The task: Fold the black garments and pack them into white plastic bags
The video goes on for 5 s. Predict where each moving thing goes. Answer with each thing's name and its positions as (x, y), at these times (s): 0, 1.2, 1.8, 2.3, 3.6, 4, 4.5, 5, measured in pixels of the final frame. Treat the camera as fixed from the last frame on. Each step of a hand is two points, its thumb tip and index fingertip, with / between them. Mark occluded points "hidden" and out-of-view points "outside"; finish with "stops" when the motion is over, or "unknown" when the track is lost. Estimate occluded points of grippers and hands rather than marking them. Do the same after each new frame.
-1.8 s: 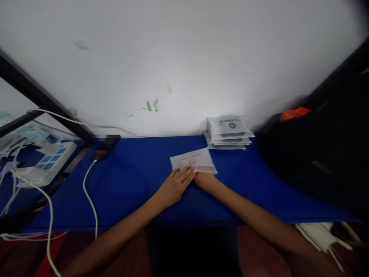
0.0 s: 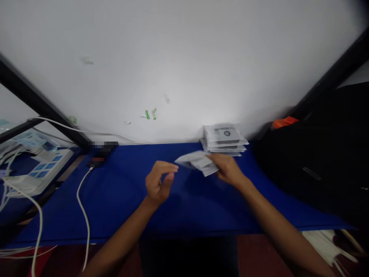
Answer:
frosted white ROCKBROS zip bag: (197, 162) (224, 135) (227, 133) stops
left hand: (173, 175)/(177, 173) (181, 165)/(180, 160) (180, 165)/(180, 160) (185, 169)/(182, 156) unknown
right hand: (214, 167)/(201, 156) (216, 146)/(223, 130) (188, 165)/(186, 159) (185, 173)/(186, 159) (185, 172)/(185, 158) unknown

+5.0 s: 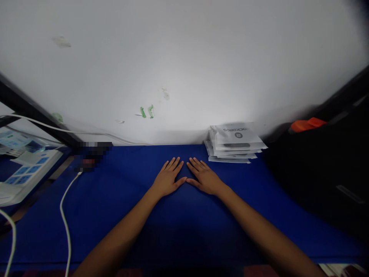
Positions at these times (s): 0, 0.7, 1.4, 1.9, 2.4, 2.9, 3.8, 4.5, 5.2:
frosted white ROCKBROS zip bag: (238, 136) (238, 136) (238, 136) (231, 138) (179, 204) (183, 232) (163, 198) (182, 198) (176, 163)
black fabric garment: hidden hidden hidden hidden hidden hidden hidden (186, 196) (189, 188)
right hand: (186, 180)/(187, 163) (186, 181)/(187, 164) (217, 151)/(213, 154) (220, 151)/(220, 156) (195, 206)/(198, 210) (187, 182)/(190, 187) (182, 190)/(183, 189) (183, 188)/(184, 187) (190, 178)/(192, 178)

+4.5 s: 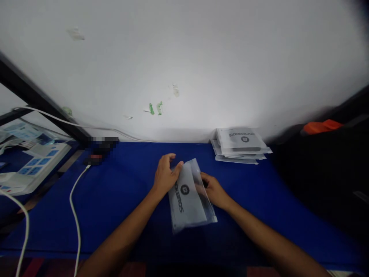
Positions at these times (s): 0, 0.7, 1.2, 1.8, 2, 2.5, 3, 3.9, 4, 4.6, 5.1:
frosted white ROCKBROS zip bag: (190, 196) (184, 161) (188, 154) stops
black fabric garment: (193, 194) (198, 188) (205, 190) (200, 190) (193, 193) (191, 192) (194, 191) (194, 184) (194, 184) (210, 212) (210, 212)
left hand: (181, 161)/(175, 156) (157, 151)/(149, 145) (181, 166)/(178, 166) (175, 155)/(182, 156) (181, 161)/(188, 165) (159, 156)/(149, 168) (178, 208)/(182, 186) (179, 182)/(177, 179) (178, 185)/(177, 182) (173, 192)/(178, 190) (182, 203)/(184, 190)
right hand: (191, 186)/(192, 185) (198, 176)/(199, 177) (202, 176)/(206, 179) (207, 171)/(213, 178) (211, 167)/(216, 176) (222, 176)/(232, 180) (216, 200)/(207, 178) (214, 177)/(213, 173) (216, 180)/(214, 178) (217, 185)/(218, 185) (228, 151)/(226, 159)

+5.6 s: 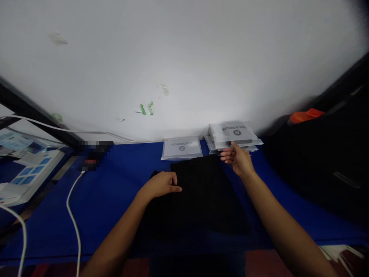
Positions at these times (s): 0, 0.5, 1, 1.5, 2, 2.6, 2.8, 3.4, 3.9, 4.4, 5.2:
frosted white ROCKBROS zip bag: (236, 134) (217, 147) (195, 204) (194, 222) (169, 188) (183, 201) (188, 207) (191, 157) (186, 149) stops
black fabric garment: hidden hidden hidden hidden hidden hidden hidden (202, 171) (198, 169) (199, 172) (200, 182)
left hand: (182, 190)/(176, 186) (176, 165)/(172, 170) (182, 166)/(180, 173) (193, 177)/(185, 186) (161, 154)/(158, 161) (176, 162)/(172, 171) (182, 166)/(177, 176) (172, 164)/(172, 164) (176, 163)/(174, 168) (169, 156)/(170, 158) (189, 201)/(192, 186)
right hand: (230, 141)/(226, 148) (230, 145)/(229, 148) (205, 195)/(206, 201) (192, 175)/(197, 182) (191, 184)/(200, 191) (190, 185)/(188, 180) (188, 203)/(185, 196) (204, 161)/(202, 157) (201, 162)/(200, 160) (199, 165)/(196, 164) (205, 166)/(205, 170)

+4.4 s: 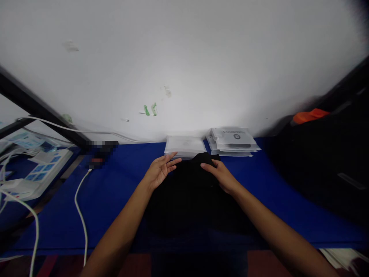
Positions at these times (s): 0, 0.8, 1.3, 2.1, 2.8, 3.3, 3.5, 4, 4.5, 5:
frosted white ROCKBROS zip bag: (236, 138) (236, 138) (236, 138) (236, 138) (236, 138) (236, 138) (236, 138) (237, 138) (220, 166) (193, 210)
black fabric garment: (201, 171) (201, 180) (191, 188) (193, 180) (196, 188) (196, 200) stops
left hand: (172, 155)/(173, 157) (190, 200)/(194, 185) (166, 170)/(166, 174) (173, 162)/(171, 165) (171, 182)/(171, 175) (168, 217)/(172, 212) (176, 195)/(178, 194) (171, 168)/(166, 174) (172, 158)/(173, 155) (184, 169)/(179, 175)
right hand: (201, 164)/(198, 164) (206, 165)/(207, 169) (220, 177)/(228, 181) (218, 172)/(210, 165) (213, 178)/(212, 177) (226, 185)/(227, 190) (215, 159)/(218, 166) (229, 145)/(229, 148) unknown

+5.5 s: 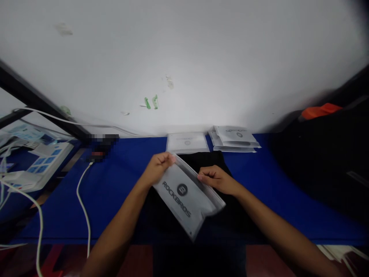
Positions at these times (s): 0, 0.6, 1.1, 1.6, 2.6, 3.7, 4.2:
frosted white ROCKBROS zip bag: (187, 195) (183, 192) (195, 190) (192, 146) (188, 142) stops
black fabric garment: hidden hidden hidden (202, 164) (203, 177) (191, 183) (196, 182)
left hand: (179, 160)/(174, 166) (173, 156)/(168, 161) (179, 157)/(177, 160) (172, 152)/(170, 155) (174, 152)/(172, 148) (160, 164)/(166, 154) (181, 169)/(179, 173)
right hand: (196, 178)/(206, 185) (201, 174)/(194, 170) (198, 180)/(192, 173) (207, 156)/(206, 154) (210, 171)/(215, 178) (223, 173)/(226, 173) (223, 171)/(223, 168)

